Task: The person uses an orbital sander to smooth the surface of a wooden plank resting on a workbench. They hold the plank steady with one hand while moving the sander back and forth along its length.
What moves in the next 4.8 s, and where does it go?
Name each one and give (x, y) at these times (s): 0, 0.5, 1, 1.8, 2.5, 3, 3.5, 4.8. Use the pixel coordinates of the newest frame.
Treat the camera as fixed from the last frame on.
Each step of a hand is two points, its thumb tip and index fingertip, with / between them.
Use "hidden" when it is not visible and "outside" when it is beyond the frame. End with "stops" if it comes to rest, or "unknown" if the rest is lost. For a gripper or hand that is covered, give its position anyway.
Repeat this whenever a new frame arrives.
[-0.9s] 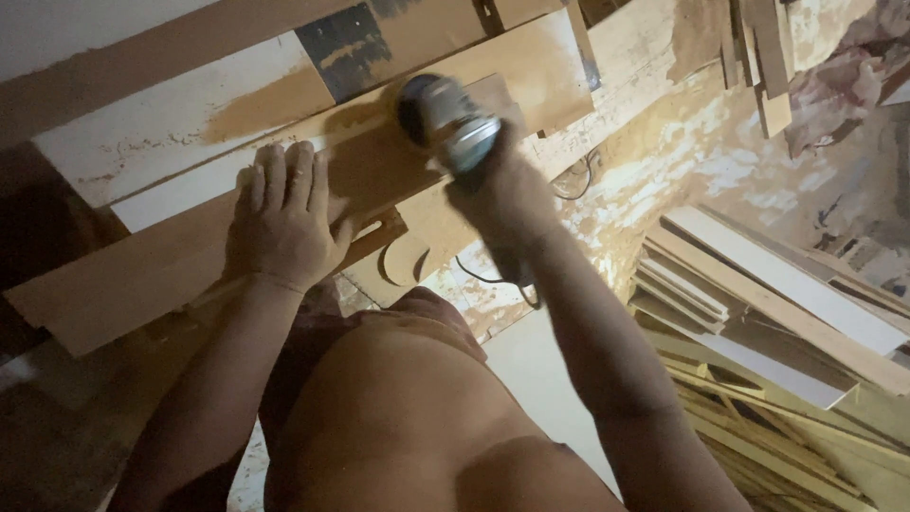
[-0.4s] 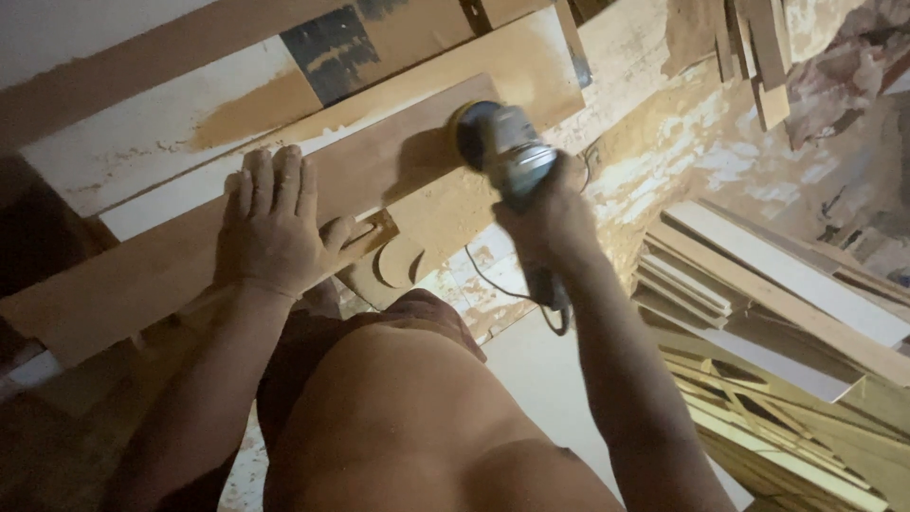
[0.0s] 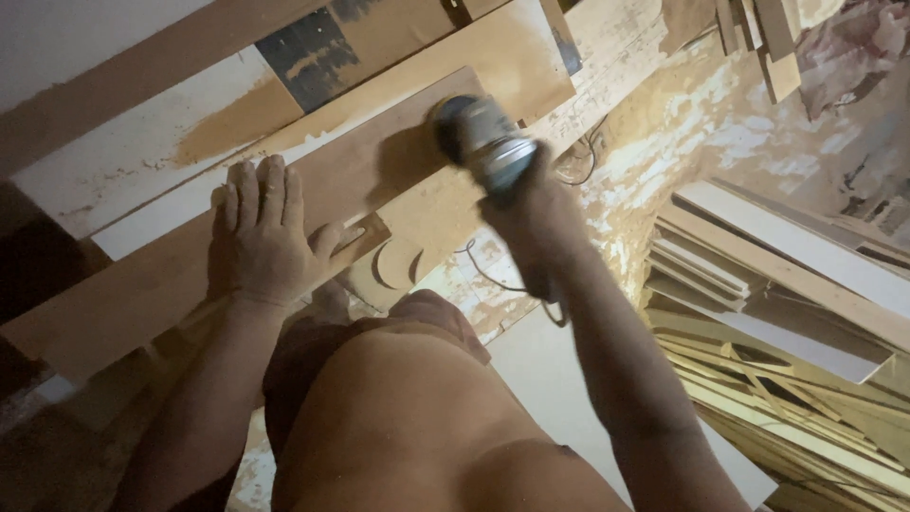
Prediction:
corded power sander with round disc: (495, 156) (424, 169) (616, 146) (570, 320) (638, 326) (670, 238) (676, 165) (596, 80)
left hand: (336, 217)/(292, 168) (330, 223)/(292, 168) (329, 223)/(307, 190) (250, 278)/(227, 248) (418, 331)/(428, 316) (600, 305)/(608, 313) (665, 239)/(614, 205) (316, 255)/(260, 194)
right hand: (484, 207)/(528, 153) (421, 220)/(453, 149) (601, 158)/(614, 133) (568, 311)/(596, 309) (651, 339)/(626, 313) (693, 256)/(643, 229) (693, 181)/(651, 148) (591, 101)/(586, 93)

